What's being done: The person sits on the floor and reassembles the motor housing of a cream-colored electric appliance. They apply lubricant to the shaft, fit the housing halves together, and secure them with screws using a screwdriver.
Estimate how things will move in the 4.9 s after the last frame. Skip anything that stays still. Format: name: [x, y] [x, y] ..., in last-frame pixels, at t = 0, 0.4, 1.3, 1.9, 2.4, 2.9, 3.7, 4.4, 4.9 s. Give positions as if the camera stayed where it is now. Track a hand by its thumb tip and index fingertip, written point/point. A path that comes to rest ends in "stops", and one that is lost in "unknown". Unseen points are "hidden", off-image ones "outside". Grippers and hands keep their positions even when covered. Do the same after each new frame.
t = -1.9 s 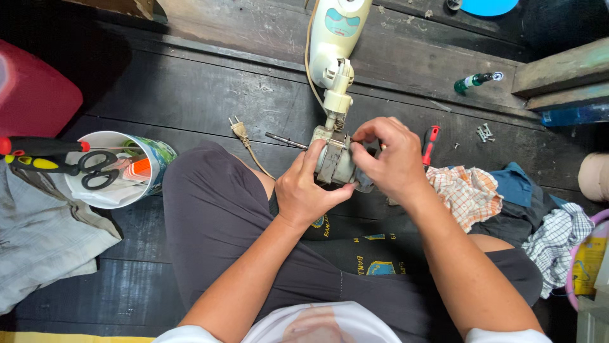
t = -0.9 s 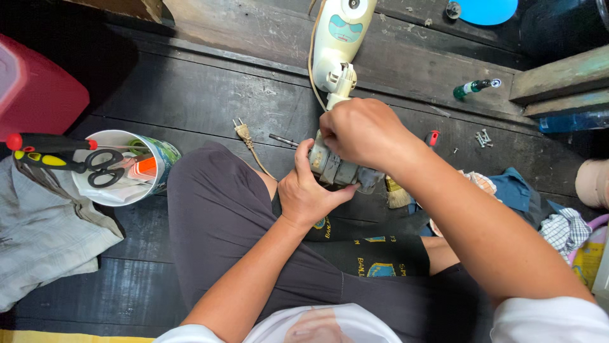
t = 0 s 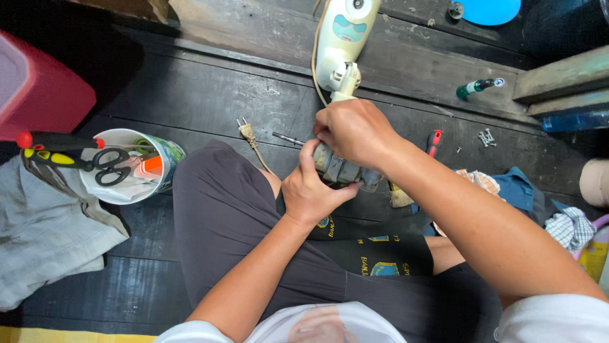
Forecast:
cream electric fan body with metal motor: [339, 167] [347, 153] [348, 152] [345, 154] [347, 154] [347, 154] [341, 164] [340, 161] [344, 159]
left hand: [358, 184]/[315, 137] [361, 184]/[328, 133] [364, 180]/[335, 133] [361, 178]/[335, 134] [366, 182]/[331, 132] [365, 181]/[335, 133] [366, 180]/[318, 132] [363, 180]/[326, 134] [363, 180]/[327, 133]
right hand: [324, 137]/[324, 132] [353, 103]/[347, 90] [382, 136]/[386, 134] [368, 146]/[370, 144] [392, 142]/[400, 144] [380, 152]/[384, 149] [331, 140]/[328, 133] [333, 133]/[332, 129] [336, 136]/[334, 126]

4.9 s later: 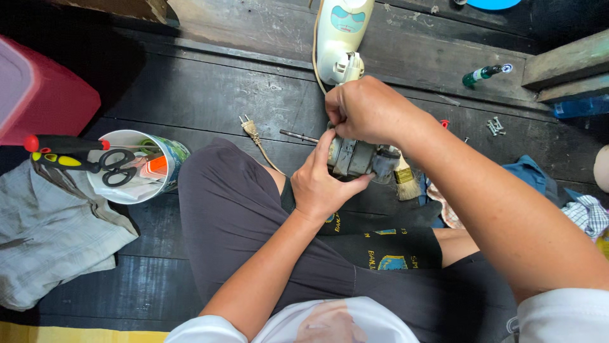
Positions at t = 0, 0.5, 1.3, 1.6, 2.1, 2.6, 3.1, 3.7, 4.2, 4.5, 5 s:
red and gray screwdriver: [444, 124] [444, 124] [444, 124] [444, 124] [508, 116] [505, 122] [476, 132] [443, 145] [422, 150] stops
left hand: [371, 174]/[332, 129] [370, 175]/[338, 127] [370, 175]/[339, 127] [369, 174]/[338, 127] [374, 176]/[345, 128] [371, 175]/[341, 127] stops
right hand: [342, 131]/[339, 121] [350, 129]/[343, 119] [375, 140]/[375, 129] [457, 127]/[463, 121] [466, 128]/[516, 94] [432, 139]/[490, 119] [428, 145]/[476, 131] [437, 163]/[459, 152] [440, 172]/[458, 157] [444, 170]/[448, 159] [461, 162]/[455, 153]

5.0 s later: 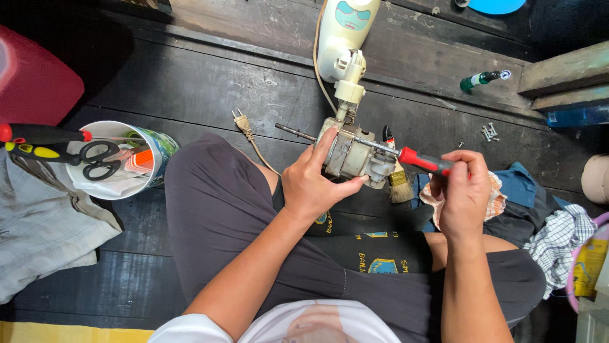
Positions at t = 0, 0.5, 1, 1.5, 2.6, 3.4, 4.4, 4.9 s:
red and gray screwdriver: [415, 159] [420, 157] [426, 156] [439, 153] [447, 155] [445, 156] [443, 156] [436, 158]
right hand: [455, 166]/[450, 157] [457, 163]/[449, 154] [450, 171]/[459, 142] [450, 172]/[457, 155] [451, 170]/[457, 143] [450, 173]/[460, 143] [451, 169]/[457, 142] [449, 164]/[449, 147]

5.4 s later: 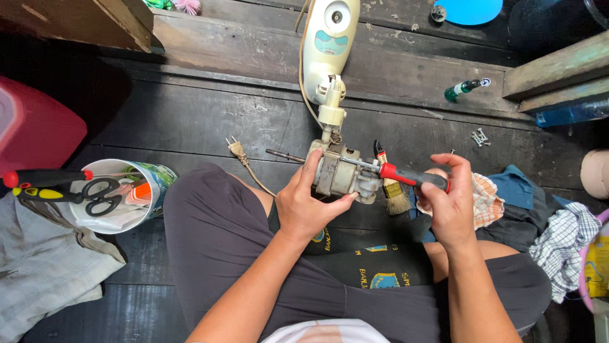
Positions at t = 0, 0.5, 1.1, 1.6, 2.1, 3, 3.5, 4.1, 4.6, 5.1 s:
red and gray screwdriver: [398, 173] [398, 174] [397, 172] [397, 171] [397, 171] [397, 171] [397, 174] [397, 173] [408, 173] [393, 141]
left hand: [352, 194]/[319, 147] [351, 195]/[320, 148] [351, 195]/[320, 147] [351, 193]/[320, 147] [351, 193]/[320, 146] [350, 194]/[320, 148] [350, 193]/[320, 147] [350, 194]/[319, 148] [351, 194]/[310, 144] [346, 194]/[304, 148]
right hand: [427, 184]/[436, 161] [439, 177]/[425, 175] [432, 175]/[427, 167] [432, 178]/[429, 162] [430, 180]/[433, 164] [432, 176]/[428, 176] [433, 176]/[426, 181] [426, 176]/[422, 175] [446, 171]/[441, 168] [402, 156]/[413, 151]

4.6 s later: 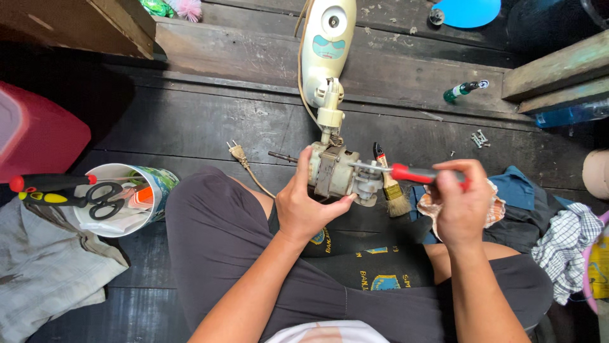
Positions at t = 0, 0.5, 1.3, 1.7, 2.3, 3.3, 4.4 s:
cream electric fan body with metal motor: [332, 167] [331, 165] [337, 164] [336, 164] [339, 175] [337, 182] [331, 176]
red and gray screwdriver: [407, 173] [393, 142] stops
left hand: [351, 195]/[309, 146] [345, 195]/[303, 150] [354, 195]/[311, 145] [354, 192]/[310, 144] [359, 203]/[310, 163] [359, 210]/[308, 165] [354, 203]/[307, 170]
right hand: [444, 170]/[440, 168] [402, 157]/[413, 151] [358, 100]/[351, 102] [398, 118]/[399, 116] [355, 186]/[359, 163] [360, 190]/[364, 166] [360, 180]/[367, 160]

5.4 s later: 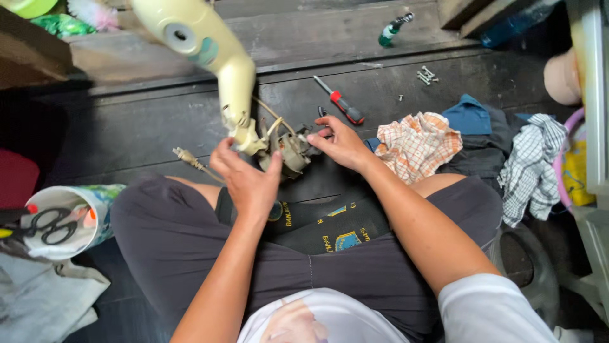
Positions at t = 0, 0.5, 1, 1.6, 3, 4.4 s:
cream electric fan body with metal motor: [285, 151] [278, 153] [290, 162] [288, 167] [281, 159] [281, 159]
long silver screw: hidden hidden hidden hidden [434, 78] [307, 185]
left hand: [277, 153]/[227, 136] [238, 133]/[228, 126] [284, 125]/[259, 114] [259, 133]/[248, 121] [369, 109]/[369, 108] [299, 180]/[305, 174]
right hand: [310, 140]/[318, 123] [299, 135]/[309, 125] [307, 176]/[329, 166] [304, 202]/[327, 174] [432, 84]/[437, 82] [309, 189]/[310, 186]

